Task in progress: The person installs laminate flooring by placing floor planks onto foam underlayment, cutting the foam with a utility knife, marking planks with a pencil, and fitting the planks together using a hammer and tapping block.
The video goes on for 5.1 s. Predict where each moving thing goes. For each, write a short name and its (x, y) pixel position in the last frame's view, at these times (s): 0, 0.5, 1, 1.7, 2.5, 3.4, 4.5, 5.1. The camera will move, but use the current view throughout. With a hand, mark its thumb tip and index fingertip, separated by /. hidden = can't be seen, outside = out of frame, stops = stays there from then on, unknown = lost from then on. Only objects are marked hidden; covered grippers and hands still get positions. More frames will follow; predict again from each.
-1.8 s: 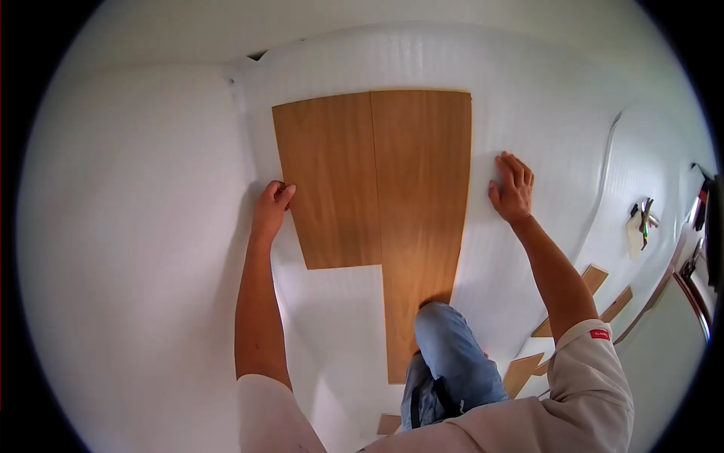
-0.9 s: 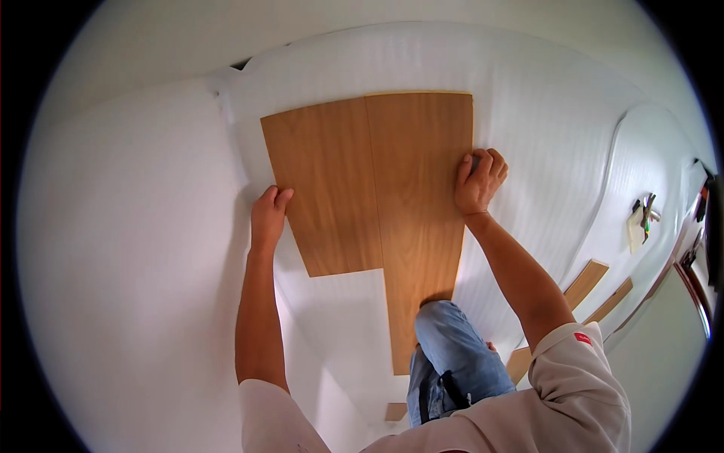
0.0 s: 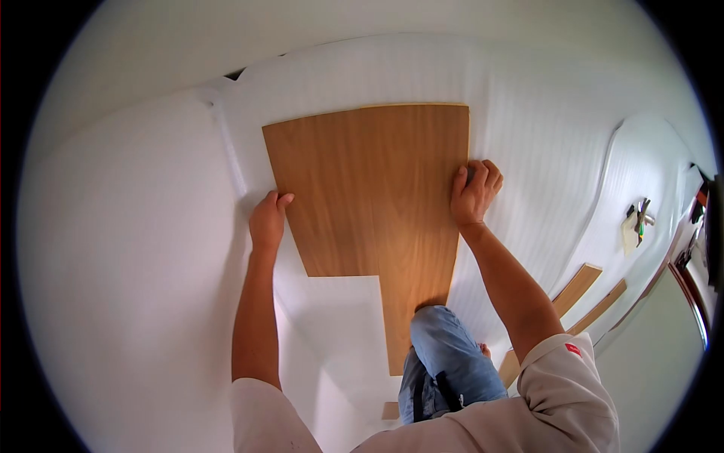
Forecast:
L-shaped pair of joined laminate planks: (381, 210) (384, 205) (381, 206) (385, 203) (387, 205) (401, 236) (397, 231) (386, 227)
left hand: (293, 195)/(280, 206) (392, 204)/(381, 178) (391, 200)/(378, 175) (387, 201)/(375, 175) (401, 204)/(384, 188) (436, 309)/(405, 317) (434, 300)/(403, 299) (429, 295)/(400, 292)
right hand: (464, 169)/(472, 162) (464, 170)/(472, 163) (426, 123)/(425, 100) (419, 129)/(423, 105) (429, 129)/(430, 100) (457, 118)/(450, 118) (627, 192)/(625, 185) (643, 216)/(648, 208)

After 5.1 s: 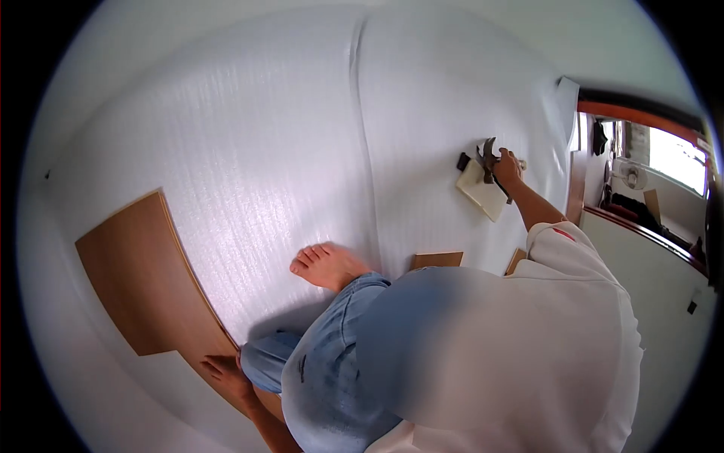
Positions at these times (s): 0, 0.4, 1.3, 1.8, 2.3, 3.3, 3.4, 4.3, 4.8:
L-shaped pair of joined laminate planks: (156, 297) (156, 297) (162, 298) (161, 304) (177, 298) (177, 286) (172, 286) (157, 295) (158, 296)
claw hammer with wooden handle: (496, 161) (496, 163) (480, 188) (457, 183) (390, 164) (381, 159) (381, 158) (372, 156) (368, 155)
left hand: (236, 352)/(204, 355) (213, 342)/(193, 337) (172, 212)/(147, 194) (186, 296)/(161, 293) (219, 348)/(197, 360) (189, 357)/(203, 361) (187, 356)/(202, 362) (260, 375)/(238, 385) (255, 374)/(241, 383)
right hand: (499, 162)/(503, 149) (499, 167)/(499, 158) (478, 196)/(483, 188) (455, 193)/(462, 182) (394, 180)/(401, 166) (376, 181)/(374, 162) (377, 179)/(374, 160) (369, 176)/(362, 158) (365, 174)/(358, 156)

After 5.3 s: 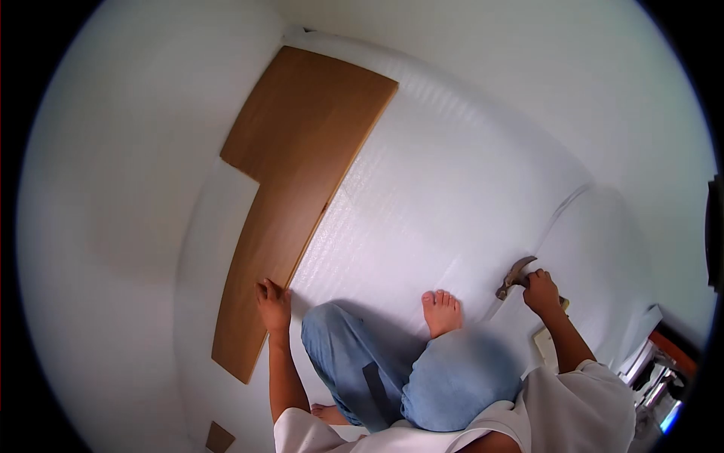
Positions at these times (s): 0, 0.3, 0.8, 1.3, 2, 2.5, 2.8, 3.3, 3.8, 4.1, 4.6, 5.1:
left hand: (287, 291)/(265, 280) (358, 262)/(350, 241) (424, 222)/(415, 192) (423, 221)/(420, 201) (436, 230)/(438, 203) (434, 231)/(439, 206) (434, 232)/(439, 205) (436, 233)/(441, 206) (437, 232)/(439, 206) (457, 213)/(450, 190) (571, 431)/(587, 420) (559, 431)/(572, 415)
right hand: (529, 287)/(532, 281) (522, 250)/(527, 237) (504, 217)/(509, 200) stops

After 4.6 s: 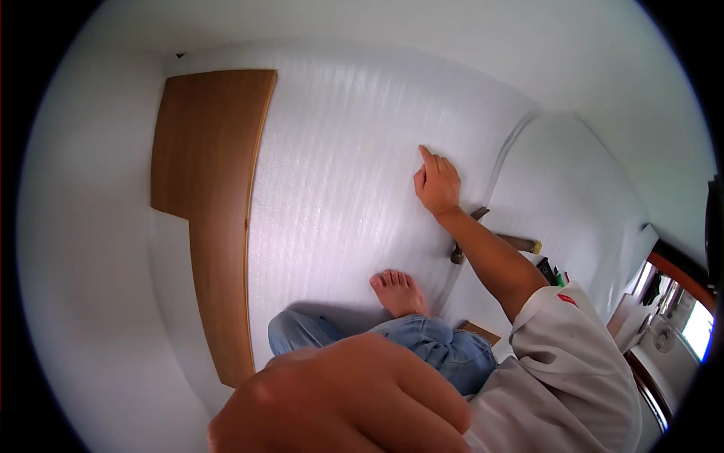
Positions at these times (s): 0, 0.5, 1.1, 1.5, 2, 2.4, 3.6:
left hand: outside outside (355, 387)/(337, 361) (260, 257)/(253, 263) (249, 253)/(240, 259) (249, 253)/(241, 255) (236, 317)/(229, 303)
right hand: (425, 168)/(422, 149) (426, 168)/(423, 149) (425, 166)/(422, 147) (427, 168)/(423, 148) (426, 165)/(421, 146) (425, 165)/(420, 144) (370, 316)/(377, 287)

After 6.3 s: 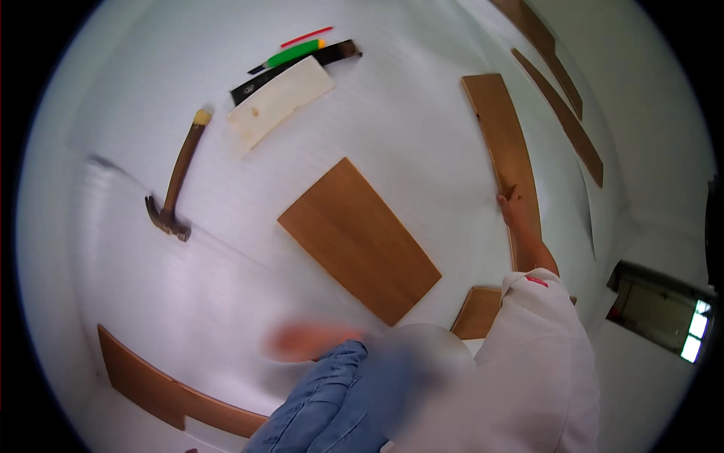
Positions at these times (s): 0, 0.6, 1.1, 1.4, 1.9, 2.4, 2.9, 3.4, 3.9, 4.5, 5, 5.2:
single long laminate plank: hidden (462, 258) (517, 158) (419, 150) (105, 383) hidden outside (164, 413) (166, 406) (168, 403) stops

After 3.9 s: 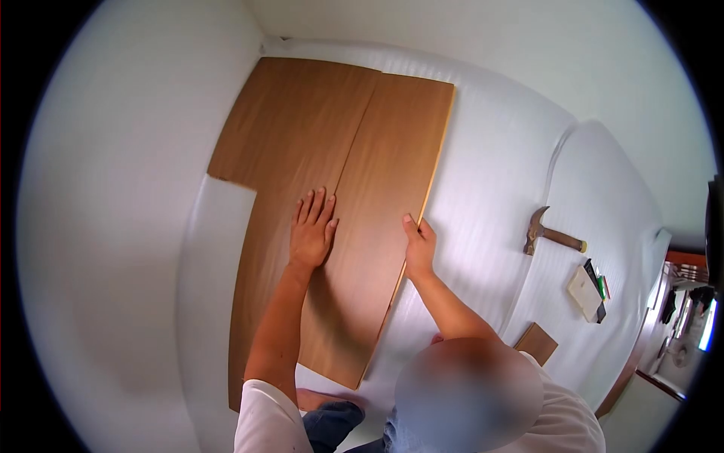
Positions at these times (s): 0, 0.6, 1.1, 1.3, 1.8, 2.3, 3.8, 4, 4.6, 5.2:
single long laminate plank: (377, 221) (374, 221) (374, 221) (374, 220) (373, 222) (369, 240) (376, 223) stops
left hand: (334, 219)/(332, 197) (332, 221)/(333, 198) (333, 219)/(333, 198) (333, 218)/(333, 198) (332, 218)/(333, 198) (328, 221)/(314, 186) (326, 223)/(302, 179) stops
right hand: (405, 216)/(405, 228) (402, 214)/(404, 226) (403, 212)/(402, 218) (404, 211)/(405, 222) (404, 212)/(405, 225) (404, 224)/(405, 236) (396, 238)/(401, 253) (397, 238)/(401, 253) (396, 238)/(410, 257) (396, 235)/(408, 257)

